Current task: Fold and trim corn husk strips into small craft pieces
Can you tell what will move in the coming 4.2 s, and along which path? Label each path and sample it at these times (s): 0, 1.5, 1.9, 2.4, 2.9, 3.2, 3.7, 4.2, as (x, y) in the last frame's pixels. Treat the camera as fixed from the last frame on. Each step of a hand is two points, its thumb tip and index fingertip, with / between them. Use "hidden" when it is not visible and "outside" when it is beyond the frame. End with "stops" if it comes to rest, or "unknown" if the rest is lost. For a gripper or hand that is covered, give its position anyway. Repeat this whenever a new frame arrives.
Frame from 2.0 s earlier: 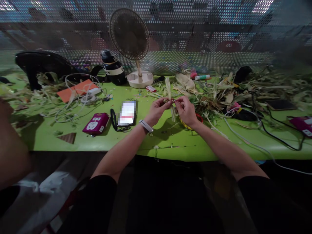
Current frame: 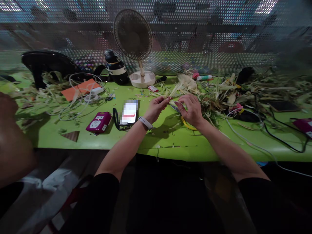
left hand: (172, 98)/(170, 102) (173, 97)/(171, 93) (172, 98)/(171, 95) (172, 97)/(171, 97) stops
right hand: (175, 104)/(176, 104) (179, 104)/(180, 96) (179, 100)/(178, 99) (178, 102)/(178, 102) stops

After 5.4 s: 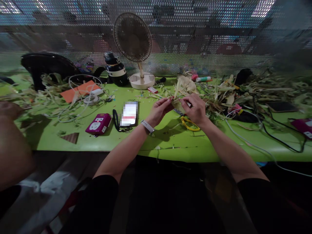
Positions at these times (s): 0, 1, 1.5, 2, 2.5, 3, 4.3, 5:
pale corn husk strip: (174, 99) (174, 100) (174, 100) (171, 100) (168, 99) (176, 104) (175, 104) (176, 107)
left hand: (172, 100)/(172, 98) (172, 100)/(172, 99) (173, 101)/(171, 100) (172, 99)/(168, 101) (169, 97)/(165, 99) (177, 107)/(172, 108) (177, 108)/(171, 105) (178, 110)/(170, 106)
right hand: (180, 100)/(181, 103) (178, 103)/(178, 105) (180, 100)/(180, 103) (182, 94)/(184, 95) (172, 106)/(173, 111) (177, 103)/(175, 104) (180, 100)/(179, 102) (177, 107)/(177, 108)

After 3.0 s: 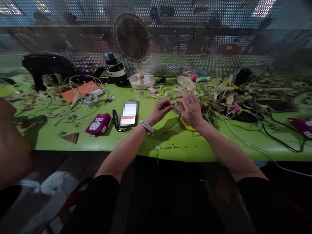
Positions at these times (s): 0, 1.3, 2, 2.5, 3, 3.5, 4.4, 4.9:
left hand: (176, 107)/(172, 108) (176, 108)/(170, 105) (177, 110)/(170, 106) (179, 111)/(171, 106) (180, 112)/(172, 106) (178, 111)/(171, 106) (177, 109)/(171, 104) (178, 114)/(174, 109)

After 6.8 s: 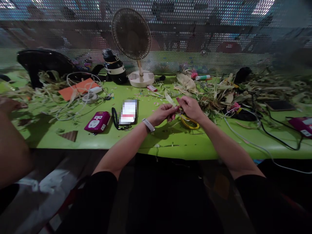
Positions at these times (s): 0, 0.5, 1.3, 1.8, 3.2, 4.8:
pale corn husk strip: (175, 106) (170, 101) (169, 104) (169, 106) (174, 110) (166, 101)
left hand: (181, 107)/(178, 114) (172, 97)/(176, 96) (170, 95)/(175, 96) (170, 94)/(175, 97) (183, 117)/(176, 122) (167, 95)/(169, 97)
right hand: (176, 98)/(182, 107) (175, 103)/(178, 107) (168, 111)/(171, 116) (166, 115)/(171, 118) (171, 107)/(168, 108) (173, 103)/(176, 107)

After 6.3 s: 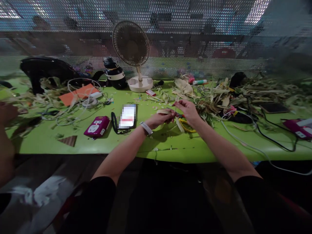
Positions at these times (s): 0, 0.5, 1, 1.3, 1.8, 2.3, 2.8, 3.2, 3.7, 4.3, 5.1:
pale corn husk strip: (175, 116) (171, 108) (171, 107) (170, 105) (172, 107) (173, 108) (173, 108) (173, 107) (172, 107) (173, 109) (175, 110)
left hand: (178, 114)/(177, 116) (173, 109)/(171, 107) (174, 108)/(170, 108) (171, 104)/(167, 103) (173, 104)/(169, 106) (175, 106)/(171, 108) (174, 105)/(168, 108) (174, 106)/(170, 108) (172, 107)/(170, 108) (175, 111)/(173, 112) (176, 113)/(172, 113)
right hand: (173, 101)/(175, 106) (173, 113)/(175, 112) (171, 116)/(174, 116) (174, 110)/(175, 106) (171, 110)/(171, 109) (171, 110)/(170, 109) (170, 110)/(171, 111) (172, 107)/(174, 107) (174, 104)/(177, 105) (173, 104)/(175, 106) (175, 101)/(178, 106)

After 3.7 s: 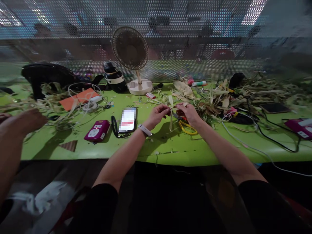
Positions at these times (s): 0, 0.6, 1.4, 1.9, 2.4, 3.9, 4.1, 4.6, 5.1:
left hand: (171, 109)/(170, 111) (175, 113)/(173, 114) (176, 116)/(173, 115) (177, 119)/(175, 120) (175, 112)/(175, 114) (175, 112)/(169, 115) (174, 111)/(169, 115) (171, 109)/(171, 108) (175, 110)/(172, 114)
right hand: (174, 106)/(176, 107) (173, 107)/(175, 109) (175, 104)/(178, 109) (173, 107)/(176, 111) (173, 105)/(177, 109) (172, 112)/(170, 108) (173, 111)/(169, 104) (173, 107)/(176, 107) (173, 107)/(176, 108)

